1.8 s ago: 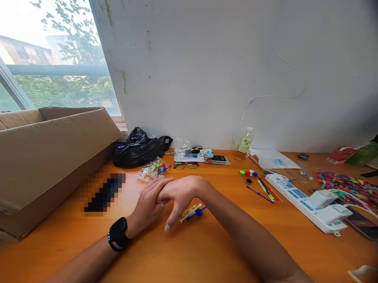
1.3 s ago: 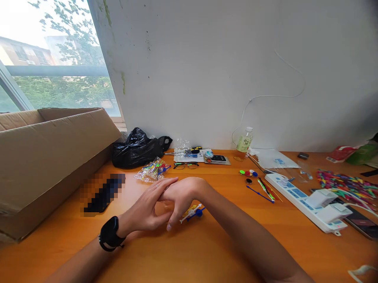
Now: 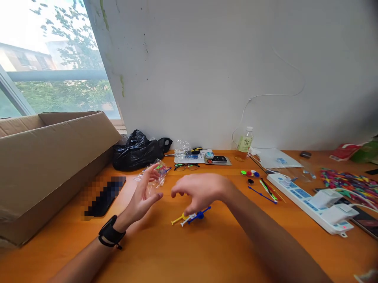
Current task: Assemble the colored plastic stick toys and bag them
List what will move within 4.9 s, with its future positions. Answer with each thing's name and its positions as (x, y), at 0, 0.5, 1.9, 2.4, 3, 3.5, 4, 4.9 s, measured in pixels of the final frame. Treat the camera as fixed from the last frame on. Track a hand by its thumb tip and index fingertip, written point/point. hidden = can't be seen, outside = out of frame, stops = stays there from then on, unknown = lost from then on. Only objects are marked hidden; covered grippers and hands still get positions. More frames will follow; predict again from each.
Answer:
clear plastic bag: (155, 178) (169, 196) (186, 215) (181, 216) (160, 203) (153, 190) (158, 194) (176, 209)
yellow plastic arrow toy: (184, 216) (188, 221) (199, 198) (181, 214) (160, 206) (155, 197) (159, 198) hidden
white plastic arrow toy: (191, 217) hidden (203, 194) (179, 200) (158, 206) (156, 203) (162, 202) hidden
blue plastic arrow toy: (200, 215) (208, 203) (204, 216) (204, 215) (206, 215) (201, 211) (193, 205) (191, 205)
left hand: (162, 189)/(159, 166) (169, 204)/(170, 175) (187, 231)/(188, 193) (183, 226)/(184, 188) (163, 188)/(168, 178) (152, 180)/(164, 172) (156, 181)/(161, 170) (181, 224)/(184, 189)
right hand: (184, 219)/(172, 202) (195, 221)/(194, 227) (218, 213)/(209, 209) (198, 222)/(189, 221) (211, 214)/(202, 216) (202, 208)/(196, 212) (201, 207)/(196, 208) (197, 202)/(198, 202)

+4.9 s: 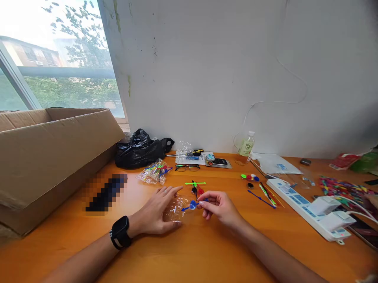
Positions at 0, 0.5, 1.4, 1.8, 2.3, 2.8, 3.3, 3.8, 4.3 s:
clear plastic bag: (178, 208) (179, 211) (187, 209) (204, 235) (190, 204) (188, 200) (176, 206) stops
yellow plastic arrow toy: hidden hidden (182, 214) (207, 243) (188, 208) (186, 202) (171, 215) (169, 209) (171, 211)
white plastic arrow toy: hidden hidden (180, 221) (214, 252) (193, 214) (190, 208) (179, 226) (176, 220) (175, 219)
blue plastic arrow toy: (193, 205) (183, 206) (188, 215) (210, 233) (193, 203) (190, 198) (177, 213) (175, 206) (175, 205)
black plastic arrow toy: (194, 190) (194, 190) (194, 190) (194, 190) (194, 190) (194, 190) (194, 190) (194, 190) (203, 195)
left hand: (182, 224)/(186, 189) (183, 223)/(186, 190) (180, 203)/(183, 190) (189, 215)/(190, 215) (178, 197)/(179, 190) (185, 200)/(184, 206) (184, 225)/(191, 202) (184, 212)/(185, 206) (185, 211)/(184, 210)
right hand: (198, 203)/(198, 202) (195, 215)/(191, 215) (207, 207)/(204, 207) (203, 194)/(204, 184) (198, 204)/(197, 206) (196, 204)/(195, 199) (187, 226)/(186, 214) (198, 208)/(195, 187) (203, 193)/(198, 195)

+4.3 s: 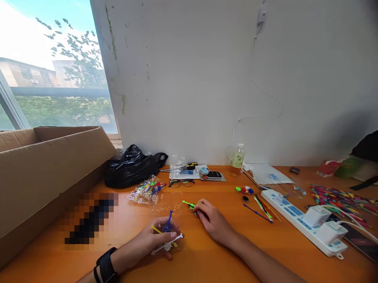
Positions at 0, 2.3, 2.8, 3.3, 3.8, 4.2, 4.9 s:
clear plastic bag: (167, 230) hidden (170, 246) (170, 246) (169, 253) (170, 254) (168, 276)
yellow plastic arrow toy: (163, 235) hidden (156, 250) (158, 250) (155, 255) (154, 256) (155, 272)
white plastic arrow toy: (167, 245) hidden (151, 263) (153, 263) (150, 268) (149, 269) outside
blue plastic arrow toy: (168, 228) hidden (162, 254) (164, 255) (160, 261) (159, 263) outside
green plastic arrow toy: (192, 206) (195, 214) (193, 227) (191, 234) (185, 241) (191, 240) (172, 274)
black plastic arrow toy: (196, 214) (205, 215) (206, 230) (205, 235) (208, 252) (210, 245) outside
red plastic arrow toy: hidden (204, 207) (201, 219) (199, 225) (203, 228) (206, 230) hidden
right hand: (198, 211)/(192, 214) (205, 206)/(204, 205) (203, 219)/(201, 219) (203, 224)/(200, 222) (203, 245)/(192, 237) (204, 237)/(198, 233) (208, 282)/(185, 264)

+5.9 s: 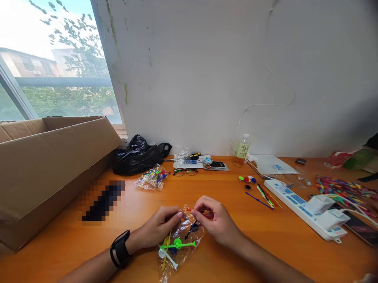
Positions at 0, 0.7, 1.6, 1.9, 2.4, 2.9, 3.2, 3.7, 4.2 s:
black plastic arrow toy: (194, 227) (196, 218) (199, 217) (199, 216) (194, 219) (192, 220) (193, 214) (191, 216) (193, 222)
red plastic arrow toy: (189, 210) (197, 198) (202, 197) (202, 199) (199, 212) (197, 214) (198, 208) (195, 200) (193, 212)
left hand: (186, 214)/(183, 229) (185, 212)/(181, 227) (184, 210)/(181, 225) (184, 209)/(181, 224) (184, 210)/(183, 224) (183, 209)/(187, 219) (181, 207)/(184, 212) (180, 207)/(181, 212) (180, 211)/(181, 215)
right hand: (191, 211)/(196, 217) (200, 200)/(200, 205) (206, 191)/(210, 193) (206, 196)/(209, 197) (204, 208)/(205, 208) (204, 207)/(202, 210) (204, 200)/(202, 202) (205, 200)/(201, 203) (206, 217)/(197, 217)

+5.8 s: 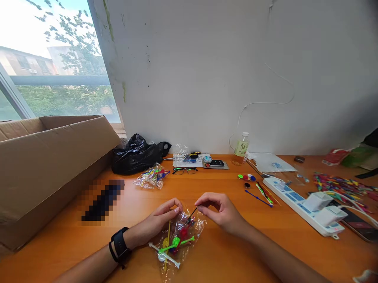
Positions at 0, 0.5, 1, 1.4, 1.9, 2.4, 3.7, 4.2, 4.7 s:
clear plastic bag: (179, 241) (179, 241) (178, 221) (190, 204) (188, 206) (186, 206) (189, 232) (189, 219) (194, 210)
yellow plastic arrow toy: (166, 243) (166, 243) (169, 230) (179, 206) (181, 216) (173, 206) (188, 245) (186, 232) (193, 221)
white plastic arrow toy: (162, 255) (162, 256) (169, 239) (176, 232) (183, 223) hidden (189, 252) (186, 238) (194, 225)
blue plastic arrow toy: (173, 249) (174, 250) (177, 230) (182, 223) (188, 214) (189, 203) (193, 239) (192, 229) (198, 217)
green plastic arrow toy: (176, 242) (172, 243) (175, 225) (193, 204) (186, 210) (184, 206) (188, 234) (188, 224) (194, 212)
black plastic arrow toy: (190, 220) (185, 219) (173, 213) (185, 203) (180, 205) (177, 204) (180, 229) (181, 215) (188, 206)
red plastic arrow toy: (184, 232) (181, 235) (180, 219) (196, 200) (189, 204) (187, 204) (190, 224) (192, 214) (196, 204)
left hand: (180, 209)/(182, 211) (182, 210)/(181, 214) (175, 197)/(176, 198) (182, 207)/(185, 204) (186, 215)/(188, 209) (184, 211)/(187, 205) (183, 206)/(178, 214) (183, 207)/(181, 213) (187, 217)/(184, 222)
right hand: (197, 208)/(196, 207) (195, 215)/(191, 213) (194, 206)/(191, 198) (202, 196)/(198, 195) (193, 210)/(191, 203) (191, 213)/(188, 204) (195, 205)/(196, 207) (196, 203)/(197, 205) (201, 193)/(201, 197)

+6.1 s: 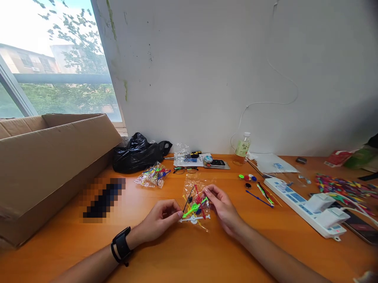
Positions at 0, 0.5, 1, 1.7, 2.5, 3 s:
clear plastic bag: (196, 204) (194, 214) (189, 219) (190, 221) (190, 224) (191, 225)
yellow plastic arrow toy: (191, 202) (192, 228) (188, 232) (189, 232) stops
white plastic arrow toy: (194, 219) (195, 232) (189, 237) (190, 237) (191, 240) (191, 241)
blue plastic arrow toy: (198, 211) (198, 222) (193, 227) stops
green plastic arrow toy: (195, 208) (193, 219) (189, 223) stops
black plastic arrow toy: (190, 200) (186, 210) (182, 217) (181, 217) (181, 219) (181, 221)
red plastic arrow toy: (199, 200) (195, 210) (191, 213) (190, 213) (196, 217) (196, 217)
left hand: (186, 212)/(180, 220) (186, 219)/(185, 215) (183, 203)/(181, 208) (181, 204)/(177, 208) (177, 206)/(177, 204) (174, 209)/(174, 207)
right hand: (205, 189)/(205, 193) (200, 195)/(201, 202) (196, 200)/(194, 205) (196, 201)/(193, 201) (200, 203)/(199, 205) (201, 205)/(202, 208)

